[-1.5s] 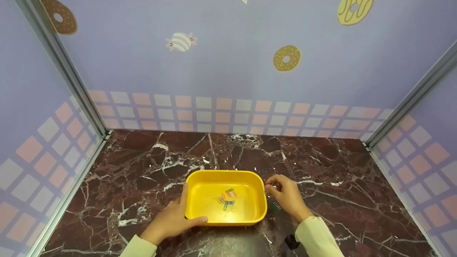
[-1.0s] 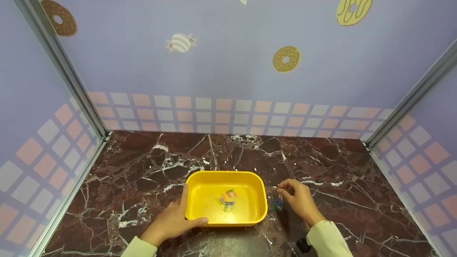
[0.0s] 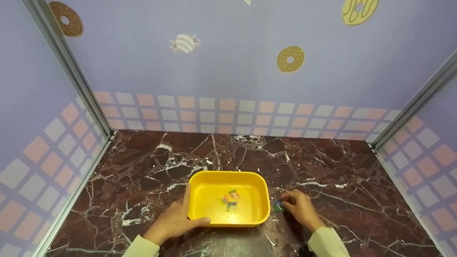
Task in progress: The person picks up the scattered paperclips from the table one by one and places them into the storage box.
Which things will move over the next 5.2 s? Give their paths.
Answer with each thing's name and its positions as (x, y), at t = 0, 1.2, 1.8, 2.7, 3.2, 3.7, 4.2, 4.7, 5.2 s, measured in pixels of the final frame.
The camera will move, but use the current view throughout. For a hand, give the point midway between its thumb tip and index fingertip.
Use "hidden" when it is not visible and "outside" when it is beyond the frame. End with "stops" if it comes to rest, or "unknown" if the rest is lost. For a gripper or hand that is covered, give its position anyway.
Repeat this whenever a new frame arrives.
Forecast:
pale pink paperclip: hidden (283, 202) (285, 200) (284, 197) (279, 194) (269, 192) (252, 193) (243, 193) (237, 195)
right hand: (278, 198) (279, 198) (282, 195) (281, 192) (276, 188) (266, 185) (250, 187) (242, 188) (238, 191)

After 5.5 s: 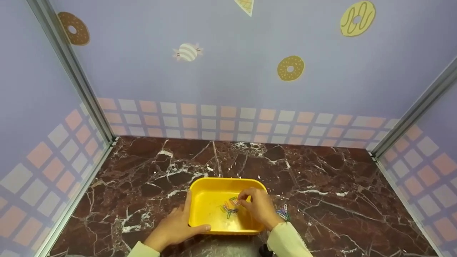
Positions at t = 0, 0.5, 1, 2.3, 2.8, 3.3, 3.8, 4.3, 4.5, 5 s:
right hand: (236, 198) (235, 197) (247, 190) (285, 200) stops

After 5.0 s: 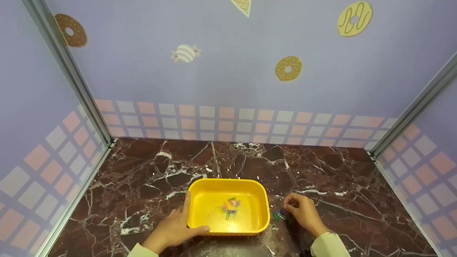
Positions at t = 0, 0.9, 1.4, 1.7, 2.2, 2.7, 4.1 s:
white paperclip: (283, 206) (281, 203) (279, 200) (277, 199) (271, 197) (263, 196) (239, 202)
right hand: (281, 202) (280, 199) (278, 196) (276, 194) (270, 191) (261, 191) (239, 196)

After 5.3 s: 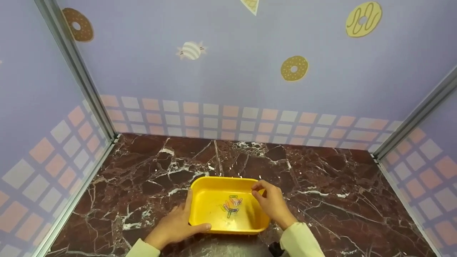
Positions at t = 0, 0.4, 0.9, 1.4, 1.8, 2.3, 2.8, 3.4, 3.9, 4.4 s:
right hand: (250, 187) (261, 186) (272, 192) (279, 196) (285, 201) (289, 209) (289, 216) (292, 218) (290, 215) (290, 211)

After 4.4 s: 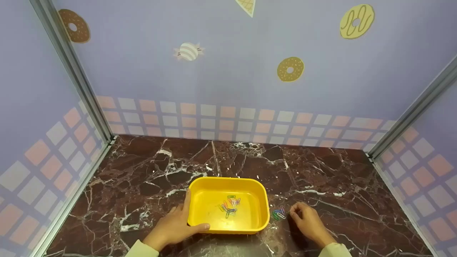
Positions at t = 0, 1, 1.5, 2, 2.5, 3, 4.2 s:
blue paperclip: (288, 213) (278, 203) (266, 198) (258, 196) (252, 196) (244, 195) (227, 204)
right hand: (288, 210) (276, 200) (263, 195) (256, 194) (250, 193) (242, 193) (226, 199)

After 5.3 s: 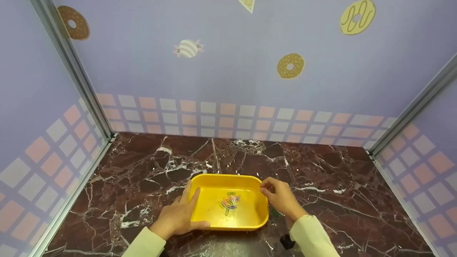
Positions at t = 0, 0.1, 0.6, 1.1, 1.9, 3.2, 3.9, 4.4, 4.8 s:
pink paperclip: hidden hidden hidden hidden (282, 207) (278, 200) (262, 193) (253, 194) (246, 192)
right hand: (258, 186) (261, 187) (272, 193) (278, 201) (278, 203) (277, 196) (259, 189) (250, 188) (243, 187)

